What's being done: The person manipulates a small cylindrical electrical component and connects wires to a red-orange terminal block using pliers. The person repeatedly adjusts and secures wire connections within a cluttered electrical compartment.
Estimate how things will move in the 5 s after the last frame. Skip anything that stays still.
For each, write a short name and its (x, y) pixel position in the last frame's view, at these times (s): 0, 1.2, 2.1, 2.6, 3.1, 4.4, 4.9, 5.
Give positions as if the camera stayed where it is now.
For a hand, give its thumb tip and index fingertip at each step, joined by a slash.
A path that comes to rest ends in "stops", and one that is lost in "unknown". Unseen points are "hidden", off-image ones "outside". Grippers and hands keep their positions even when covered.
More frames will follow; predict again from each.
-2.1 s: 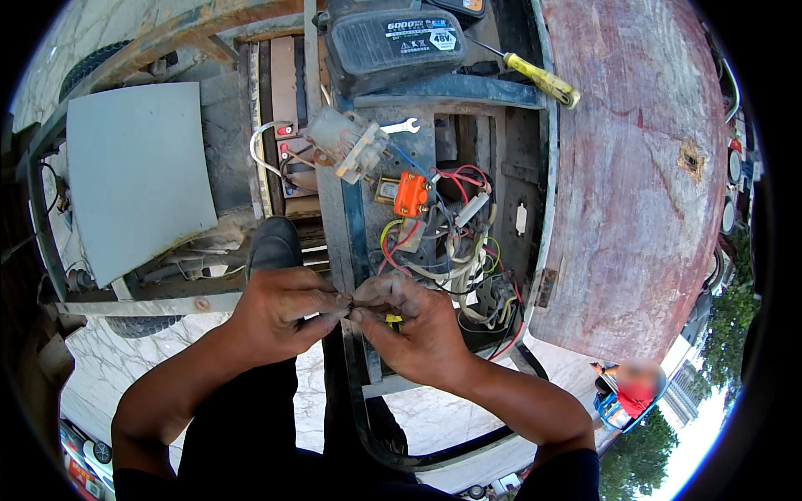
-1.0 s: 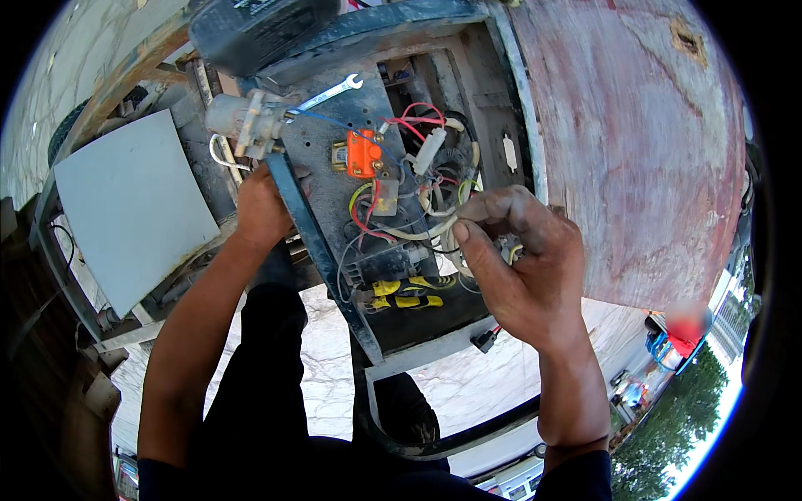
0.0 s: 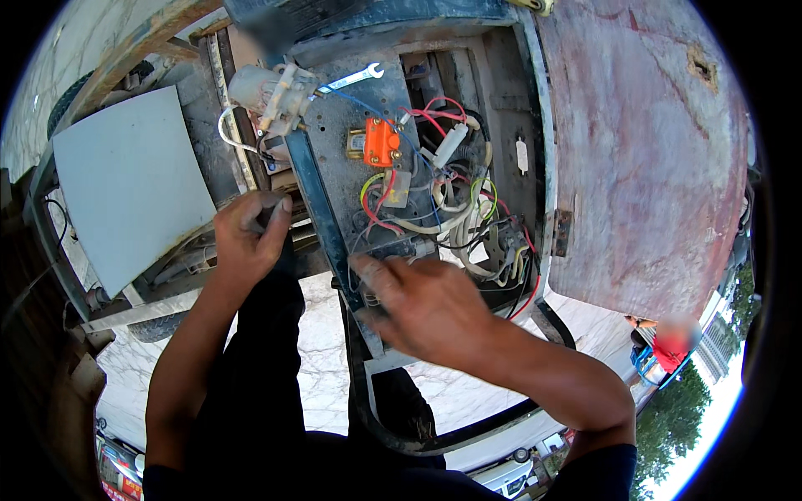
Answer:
orange-capped cylindrical relay: (378, 143) (376, 142) (380, 164) (385, 173) (396, 174) (418, 174) stops
thin grey wire with ring terminal: (355, 254) (518, 221) (523, 219) (503, 246) (437, 220) (449, 197) stops
left hand: (285, 204)/(284, 204) (342, 157)/(342, 136) (369, 194)/(353, 151) (374, 199)/(367, 149) (387, 207)/(374, 161) (395, 210)/(384, 160) stops
right hand: (377, 307)/(364, 259) (515, 237)/(510, 215) (524, 236)/(525, 221) (495, 245)/(506, 242) (419, 235)/(425, 237) (424, 219)/(422, 194) stops

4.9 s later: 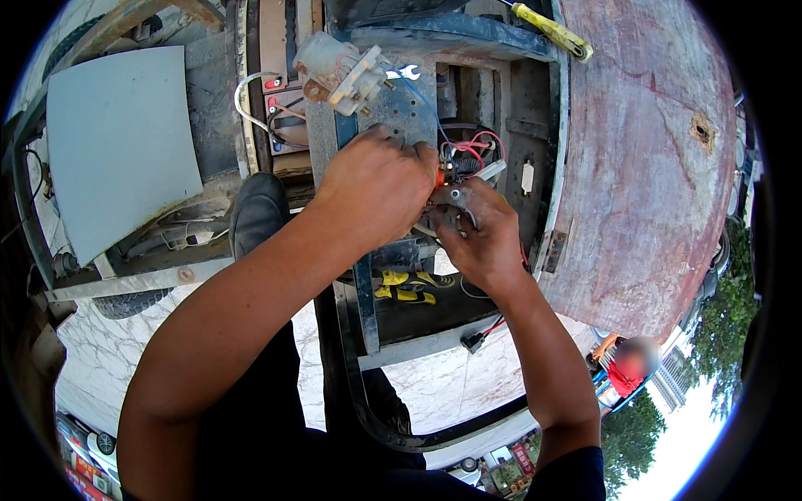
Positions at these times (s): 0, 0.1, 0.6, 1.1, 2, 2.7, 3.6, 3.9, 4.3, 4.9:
thin grey wire with ring terminal: (462, 207) (463, 207) (463, 204) (456, 204) (438, 219) (436, 217) (437, 211) (441, 218) (446, 215) (451, 221)

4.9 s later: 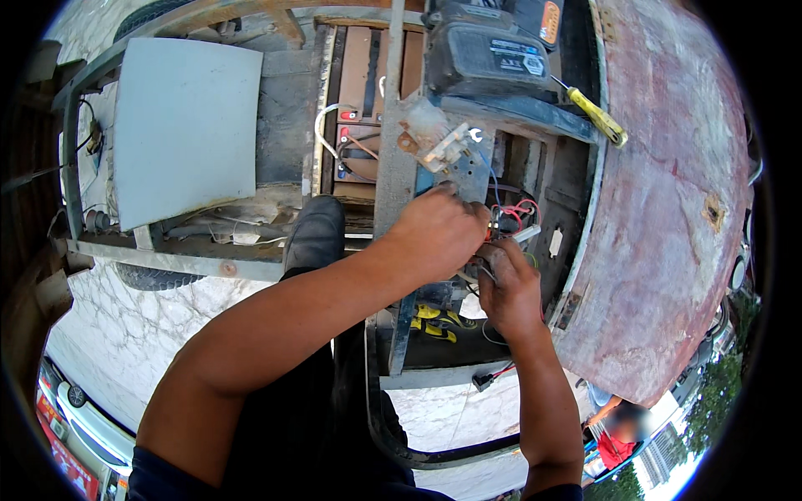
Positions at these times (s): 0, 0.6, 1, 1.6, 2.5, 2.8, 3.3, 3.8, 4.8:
orange-capped cylindrical relay: (489, 228) (462, 227) (450, 216) (443, 207) (444, 208) (453, 227) (465, 234) stops
thin grey wire with ring terminal: (485, 269) (455, 257) hidden hidden hidden (478, 257) (481, 273) (525, 286) (548, 280)
left hand: (458, 246)/(462, 220) (433, 251)/(454, 213) (419, 238)/(453, 201) (417, 227)/(450, 196) (419, 235)/(451, 195) (431, 248)/(455, 201) (441, 255)/(459, 212) stops
right hand: (481, 271)/(479, 250) (465, 268)/(471, 251) (458, 263)/(463, 251) (450, 261)/(454, 241) (455, 261)/(461, 247) (473, 277)/(480, 262) (481, 279)/(478, 267) (525, 299)/(527, 291) (560, 287)/(563, 269)

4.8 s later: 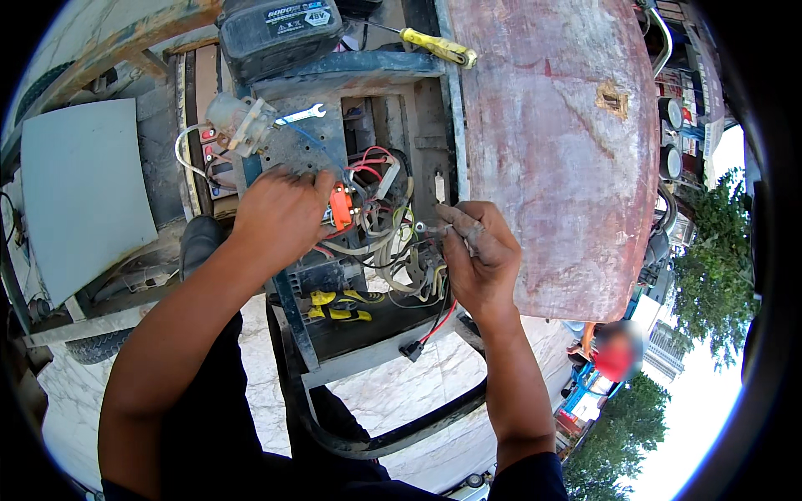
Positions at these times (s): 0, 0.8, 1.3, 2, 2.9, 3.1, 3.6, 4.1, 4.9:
thin grey wire with ring terminal: (429, 228) (362, 247) (359, 246) (348, 255) (347, 253) (349, 252) (383, 224) (364, 199) (361, 214)
left hand: (319, 233)/(316, 187) (315, 234)/(312, 189) (316, 234)/(311, 188) (309, 230)/(326, 184) (297, 229)/(341, 217) (297, 229)/(340, 219) (302, 225)/(337, 216) (310, 226)/(340, 217) (313, 226)/(339, 217)
right hand: (447, 232)/(441, 211) (371, 251)/(363, 240) (360, 252)/(354, 251) (352, 263)/(355, 271) (353, 262)/(350, 264) (352, 261)/(349, 260) (389, 226)/(383, 222) (368, 205)/(363, 201) (368, 216)/(363, 211)

